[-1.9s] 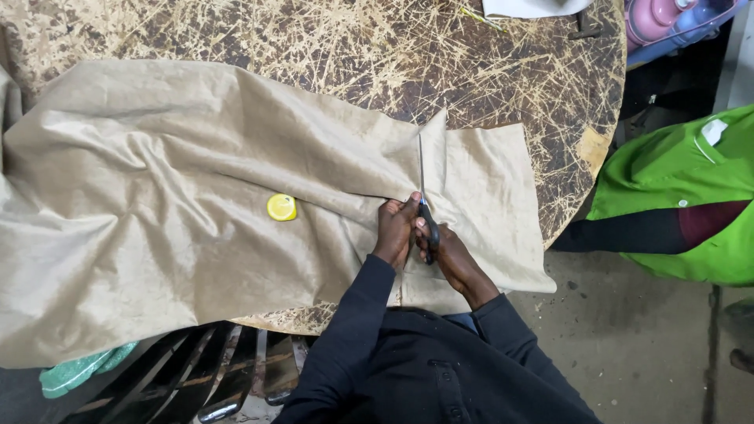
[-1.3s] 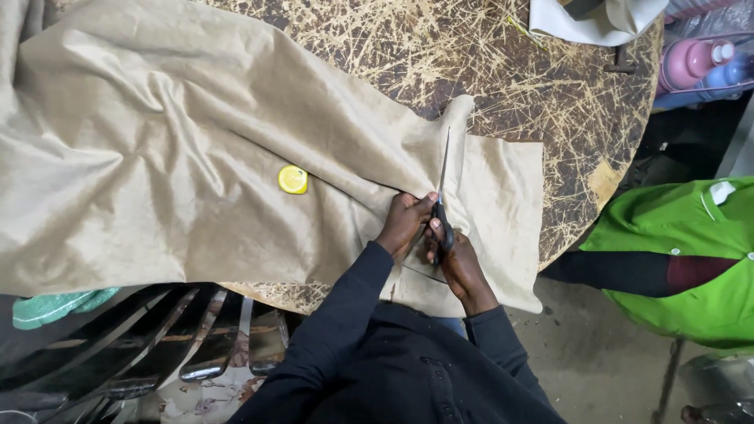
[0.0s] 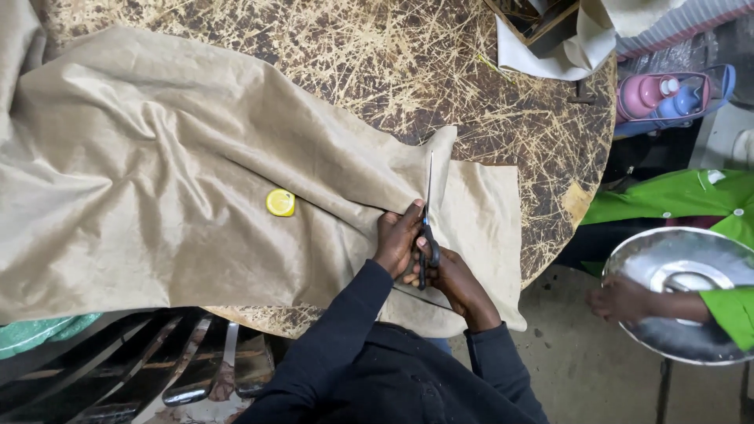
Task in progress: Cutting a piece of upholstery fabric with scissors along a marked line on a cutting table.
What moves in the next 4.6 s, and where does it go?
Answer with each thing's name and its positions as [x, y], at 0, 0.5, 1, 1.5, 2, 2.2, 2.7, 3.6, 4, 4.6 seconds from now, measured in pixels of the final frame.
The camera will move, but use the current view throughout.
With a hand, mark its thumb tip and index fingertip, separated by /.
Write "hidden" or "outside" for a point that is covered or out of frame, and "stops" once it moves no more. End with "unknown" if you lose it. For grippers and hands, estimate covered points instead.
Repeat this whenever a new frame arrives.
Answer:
black-handled scissors: [425, 224] [428, 214] [428, 215] [429, 216] [426, 219] [428, 214] [429, 208] stops
left hand: [424, 203]/[423, 216] [421, 207]/[420, 222] [425, 212]/[421, 237] [425, 213]/[421, 236] [419, 215]/[419, 218] [425, 207]/[422, 219] [423, 185]/[436, 214] [428, 194]/[431, 217] [423, 194]/[426, 217] [423, 199]/[422, 222]
right hand: [415, 236]/[411, 258] [420, 229]/[413, 243] [423, 227]/[410, 241] [424, 228]/[412, 242] [419, 237]/[419, 250] [423, 232]/[416, 247] [424, 234]/[422, 246] [424, 212]/[415, 228] [419, 228]/[418, 246] [421, 229]/[419, 245]

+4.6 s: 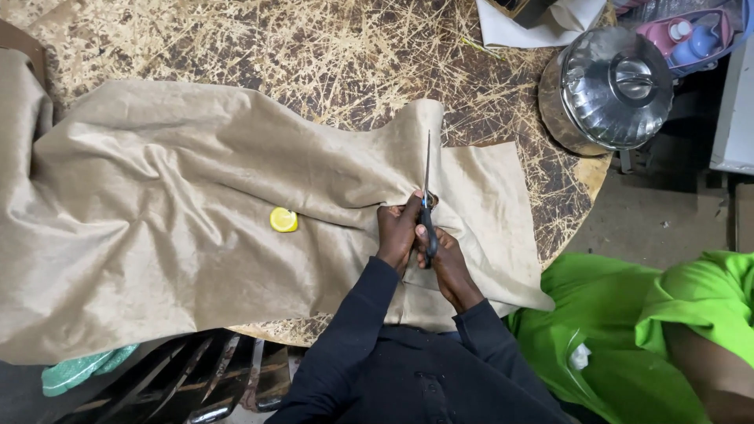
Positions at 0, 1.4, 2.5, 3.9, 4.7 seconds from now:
black-handled scissors: [425, 203] [427, 209] [433, 223] [431, 213] [428, 209]
beige upholstery fabric: [247, 212] [282, 216] [304, 225] [310, 219] [304, 219]
left hand: [418, 195]/[420, 219] [425, 192]/[427, 204] [424, 203]/[427, 204] [429, 200]/[408, 225] [425, 203]/[421, 211]
right hand: [418, 226]/[420, 242] [422, 235]/[423, 240] [426, 240]/[430, 249] [430, 238]/[426, 239] [427, 234]/[424, 232]

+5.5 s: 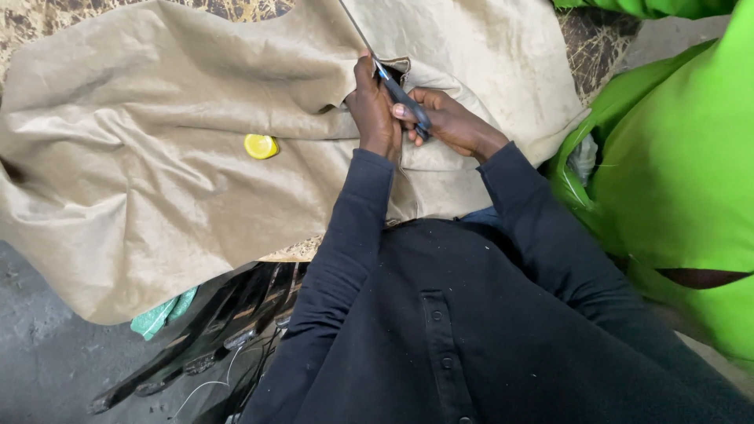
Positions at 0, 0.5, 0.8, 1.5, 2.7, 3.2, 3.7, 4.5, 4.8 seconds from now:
black-handled scissors: [383, 73] [384, 69] [381, 69] [382, 71] [390, 65] [392, 70] [379, 65] [375, 76] [413, 28]
beige upholstery fabric: [238, 139] [240, 140] [235, 144] [235, 146] [224, 146] [186, 147] [180, 148] [165, 153] [169, 142]
left hand: [366, 54]/[378, 72] [365, 54]/[374, 80] [368, 56]/[373, 94] [370, 61]/[363, 109] [312, 36]/[327, 69] outside outside outside outside
right hand: [396, 111]/[401, 116] [392, 106]/[400, 114] [384, 100]/[390, 106] [387, 108]/[395, 108] [399, 106]/[408, 106] [410, 112]/[396, 111] [396, 114]/[382, 110] [403, 125]/[380, 124] [425, 77]/[407, 82]

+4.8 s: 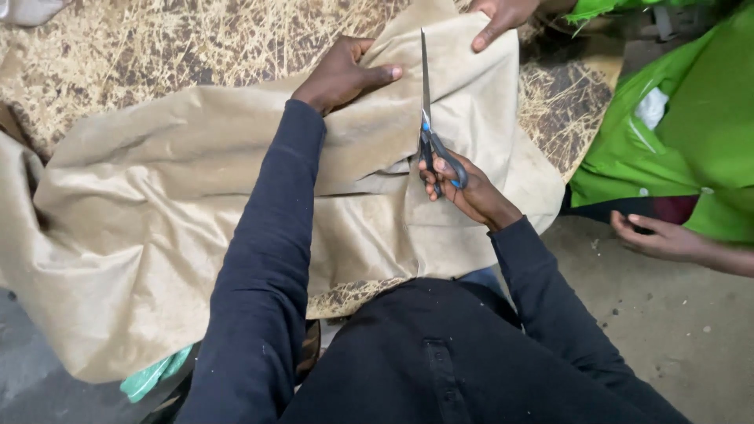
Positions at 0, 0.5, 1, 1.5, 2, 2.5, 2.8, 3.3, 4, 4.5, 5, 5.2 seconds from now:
black-handled scissors: [426, 126] [473, 96] [512, 104] [540, 132] [546, 140] [548, 140] [554, 141] [577, 133] [607, 131] [599, 133] stops
beige upholstery fabric: [224, 206] [249, 168] [276, 160] [295, 167] [298, 175] [290, 180] [298, 172] [307, 160] [358, 177] [362, 180] [366, 177] [360, 175]
left hand: [400, 71]/[396, 63] [451, 66]/[433, 27] [497, 82]/[467, 32] [526, 110]/[520, 63] [530, 126]/[525, 63] [521, 133]/[527, 78] [524, 107]/[522, 78] [547, 108]/[528, 89] [592, 115]/[586, 117] [582, 132]/[575, 138] [580, 139]/[573, 145] [572, 140]/[569, 145]
right hand: [436, 163]/[419, 164] [475, 132]/[461, 133] [509, 143]/[501, 135] [537, 170]/[529, 156] [541, 180]/[540, 173] [533, 184]/[542, 170] [541, 181]/[541, 171] [566, 176]/[568, 175] [604, 167]/[599, 184] [590, 169]/[591, 179] [582, 172]/[584, 180] [586, 177]/[591, 182]

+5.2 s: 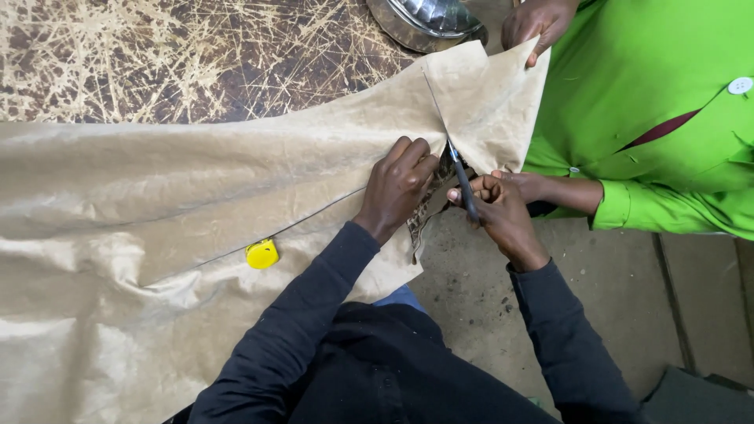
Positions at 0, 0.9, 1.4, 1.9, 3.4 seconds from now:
black-handled scissors: [455, 155] [449, 147] [450, 137] [450, 140] [434, 100]
beige upholstery fabric: [218, 236] [215, 244] [212, 241] [206, 245] [176, 252]
left hand: [432, 161]/[429, 167] [424, 171]/[422, 181] [422, 179]/[422, 187] [419, 190]/[419, 200] [393, 202]/[397, 206]
right hand: [450, 194]/[458, 195] [449, 180]/[460, 186] [447, 170]/[458, 178] [448, 165]/[469, 179] [430, 132]/[445, 149]

